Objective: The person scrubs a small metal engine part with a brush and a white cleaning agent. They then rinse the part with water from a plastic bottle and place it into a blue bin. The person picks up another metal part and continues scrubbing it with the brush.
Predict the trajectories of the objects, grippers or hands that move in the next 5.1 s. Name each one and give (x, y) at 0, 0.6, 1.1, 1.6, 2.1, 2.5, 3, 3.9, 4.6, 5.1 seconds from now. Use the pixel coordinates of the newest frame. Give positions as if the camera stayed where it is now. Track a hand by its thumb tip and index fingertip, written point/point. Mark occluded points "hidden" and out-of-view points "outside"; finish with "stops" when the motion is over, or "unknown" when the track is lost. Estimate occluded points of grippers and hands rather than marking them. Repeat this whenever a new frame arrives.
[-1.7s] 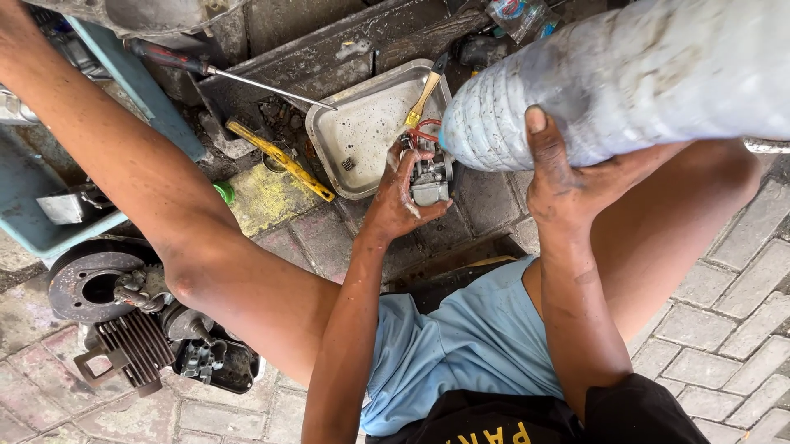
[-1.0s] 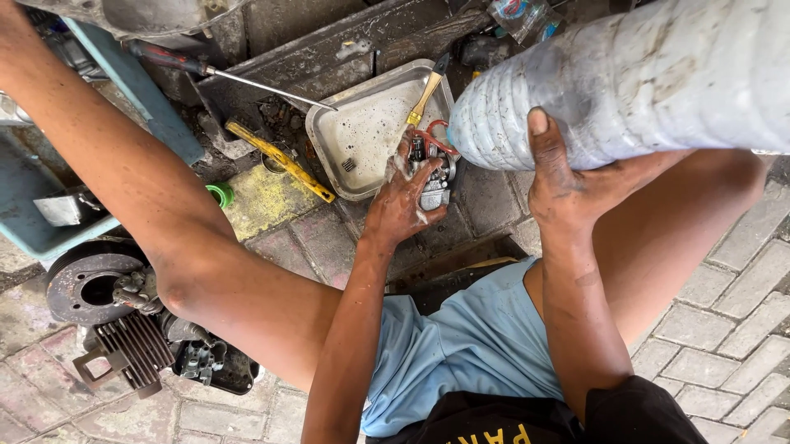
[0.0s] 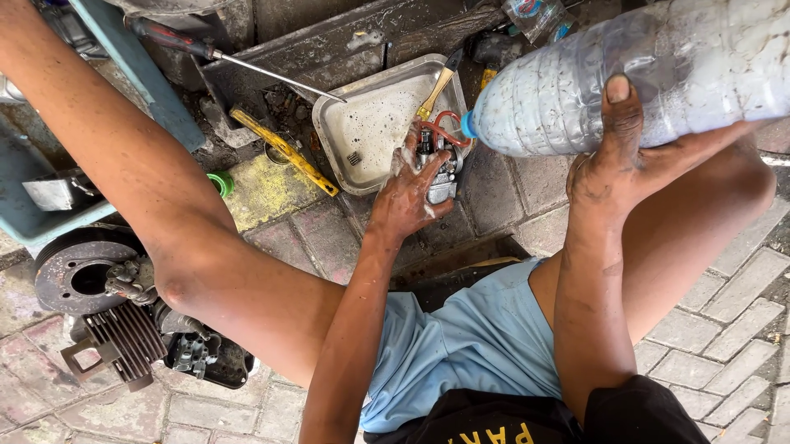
large clear plastic water bottle with blue cap: (636, 80) (602, 85) (599, 83) (603, 85) (575, 95) (575, 80) (576, 94) (589, 137) stops
metal carburetor with red hose: (437, 168) (435, 170) (431, 160) (417, 160) (382, 144) (384, 152) (396, 146) (397, 144) (415, 119) (428, 14)
left hand: (450, 203)/(447, 148) (449, 205)/(450, 158) (451, 203)/(447, 146) (420, 157)/(409, 142) (344, 143)/(388, 130) (341, 152)/(394, 124) (371, 161)/(380, 131) (387, 160)/(379, 139) (428, 137)/(410, 103) (427, 35)/(419, 9)
right hand: (624, 87)/(765, 98) (567, 100)/(711, 95) (551, 108)/(703, 95) (601, 81)/(727, 67) (638, 104)/(621, 51) (597, 93)/(532, 83) (578, 118)/(537, 108) (515, 134)/(490, 137) (419, 124)/(435, 96) (435, 28)/outside

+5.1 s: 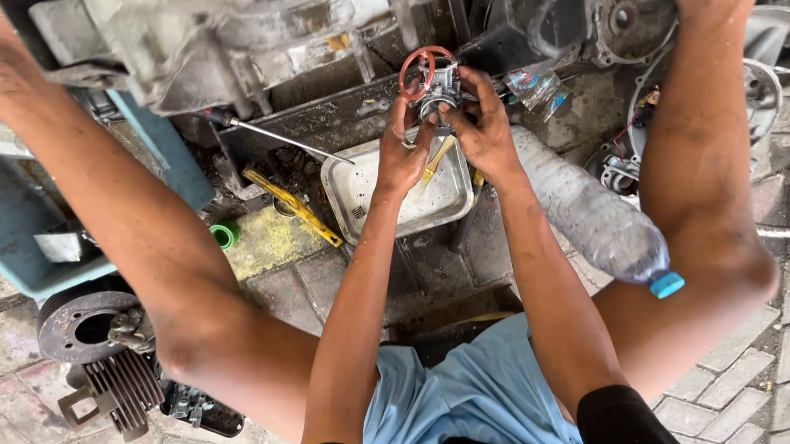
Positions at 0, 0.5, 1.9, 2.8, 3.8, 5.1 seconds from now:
metal carburetor with red hose: (436, 94) (401, 88) (477, 239) (88, 207) (125, 150) (125, 150)
metal piston: (102, 240) (102, 240) (102, 240) (102, 240) (81, 240) outside
left hand: (434, 113)/(428, 89) (413, 118)/(370, 69) (496, 258)/(449, 203) (69, 211)/(92, 179) (141, 217)/(138, 222) outside
right hand: (442, 108)/(456, 71) (413, 111)/(415, 71) (493, 244)/(479, 186) (133, 190)/(112, 159) (182, 216)/(168, 192) (444, 186)/(444, 155)

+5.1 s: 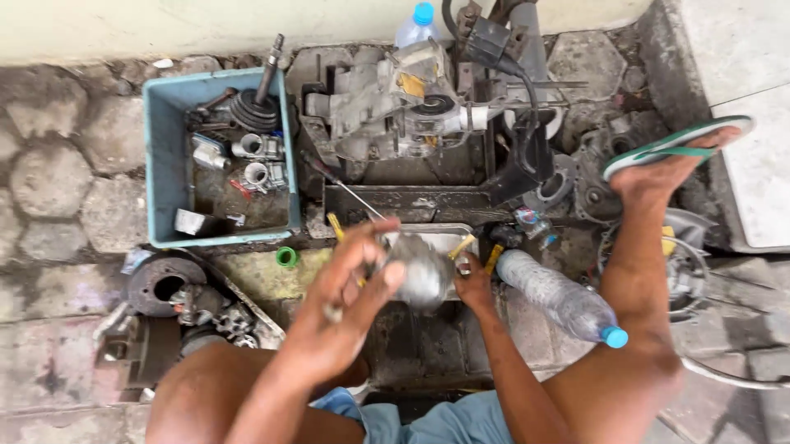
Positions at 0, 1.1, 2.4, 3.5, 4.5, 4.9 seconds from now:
wooden paintbrush with black tip: (460, 248) (496, 215) (482, 268) (496, 246) (485, 241) (479, 254)
metal piston: (417, 271) (382, 249) (411, 260) (429, 253) (417, 271) (414, 266)
left hand: (399, 272)/(395, 283) (379, 217)/(396, 216) (418, 249)/(422, 266) (416, 246)/(425, 238) (403, 251)/(415, 272) (415, 251)/(419, 266)
right hand: (456, 275)/(461, 252) (491, 219)/(490, 208) (473, 281)/(465, 276) (480, 275)/(472, 267) (471, 269)/(462, 258) (462, 287)/(454, 288)

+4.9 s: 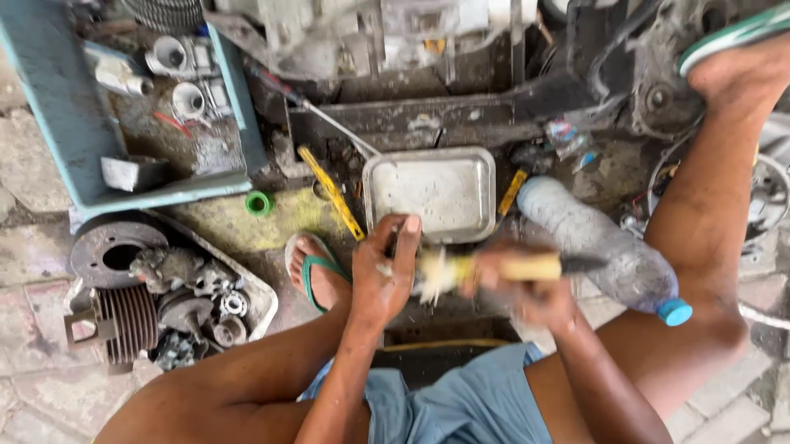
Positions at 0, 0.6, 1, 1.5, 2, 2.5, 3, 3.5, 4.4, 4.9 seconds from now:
wooden paintbrush with black tip: (512, 268) (505, 268) (504, 235) (501, 233) (502, 225) (507, 230) (568, 229) outside outside outside
metal piston: (413, 261) (422, 262) (419, 250) (411, 245) (416, 241) (423, 230) (461, 206) (538, 176) (523, 238) (507, 254)
left hand: (414, 226)/(422, 236) (405, 228)/(424, 232) (407, 232)/(414, 230) (402, 234)/(406, 223) (406, 234)/(413, 221) (427, 239)/(422, 240) (474, 228)/(462, 231) (541, 207)/(525, 202) (482, 208)/(499, 179) (452, 240)/(481, 180)
right hand: (480, 276)/(469, 278) (475, 279)/(465, 277) (476, 240)/(464, 236) (480, 237)/(467, 233) (484, 229)/(472, 229) (486, 221)/(479, 215) (551, 214)/(544, 196) (684, 349)/(705, 287) outside outside

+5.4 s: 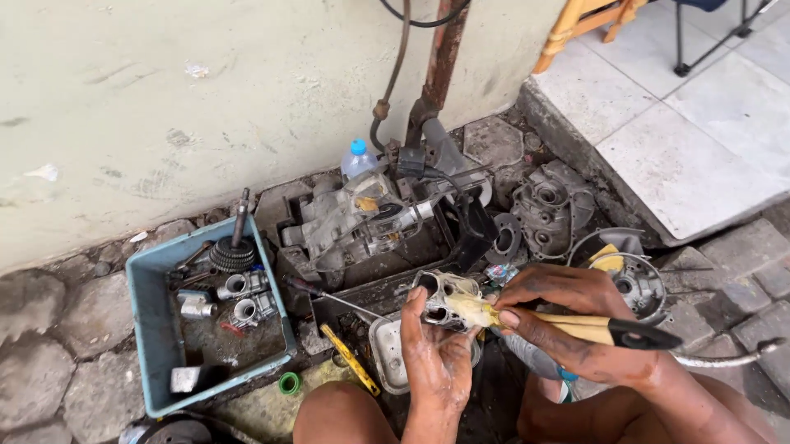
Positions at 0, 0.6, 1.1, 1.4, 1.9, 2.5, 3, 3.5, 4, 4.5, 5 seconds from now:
wooden paintbrush with black tip: (562, 326) (515, 265) (521, 254) (521, 279) (539, 271) (564, 311) (561, 327) (564, 335) (564, 327) (564, 329) (563, 318)
metal piston: (444, 300) (430, 258) (430, 260) (441, 291) (451, 277) (457, 273) (472, 292) (476, 297) (475, 305) (482, 324) (479, 325)
left hand: (421, 296)/(424, 289) (411, 238)/(397, 253) (419, 258)/(446, 249) (403, 252)/(425, 269) (419, 235)/(430, 244) (422, 234)/(425, 239) (454, 250)/(474, 271) (463, 257)/(443, 265) (457, 263)/(452, 265) (463, 299)/(466, 292) (457, 288)/(475, 291)
right hand: (505, 318)/(496, 313) (481, 255)/(474, 257) (484, 249)/(470, 253) (481, 288)/(471, 276) (493, 267)/(483, 265) (502, 306)/(492, 300) (504, 331)/(488, 325) (506, 343)/(495, 341) (511, 336)/(499, 331) (511, 337)/(501, 339) (516, 332)/(508, 342)

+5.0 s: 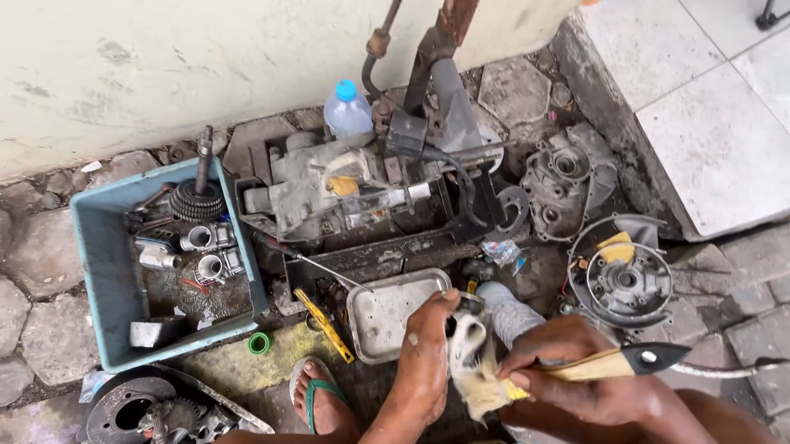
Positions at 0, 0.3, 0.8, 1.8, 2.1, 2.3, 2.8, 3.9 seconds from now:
wooden paintbrush with black tip: (574, 370) (593, 352) (581, 342) (568, 333) (570, 311) (573, 322) (562, 329) (563, 339)
metal piston: (468, 340) (457, 325) (457, 326) (447, 318) (444, 314) (452, 321) (450, 308) (446, 304)
left hand: (449, 297)/(470, 294) (435, 286)/(470, 309) (429, 291)/(453, 283) (427, 282)/(456, 298) (426, 279)/(461, 290) (427, 292)/(449, 287) (431, 284)/(458, 288) (424, 281)/(438, 273)
right hand: (512, 380)/(499, 380) (530, 348)/(511, 348) (523, 349)/(505, 354) (517, 323)/(501, 330) (514, 288)/(502, 288) (520, 306)/(500, 302) (514, 330)/(495, 330) (504, 325)/(491, 330)

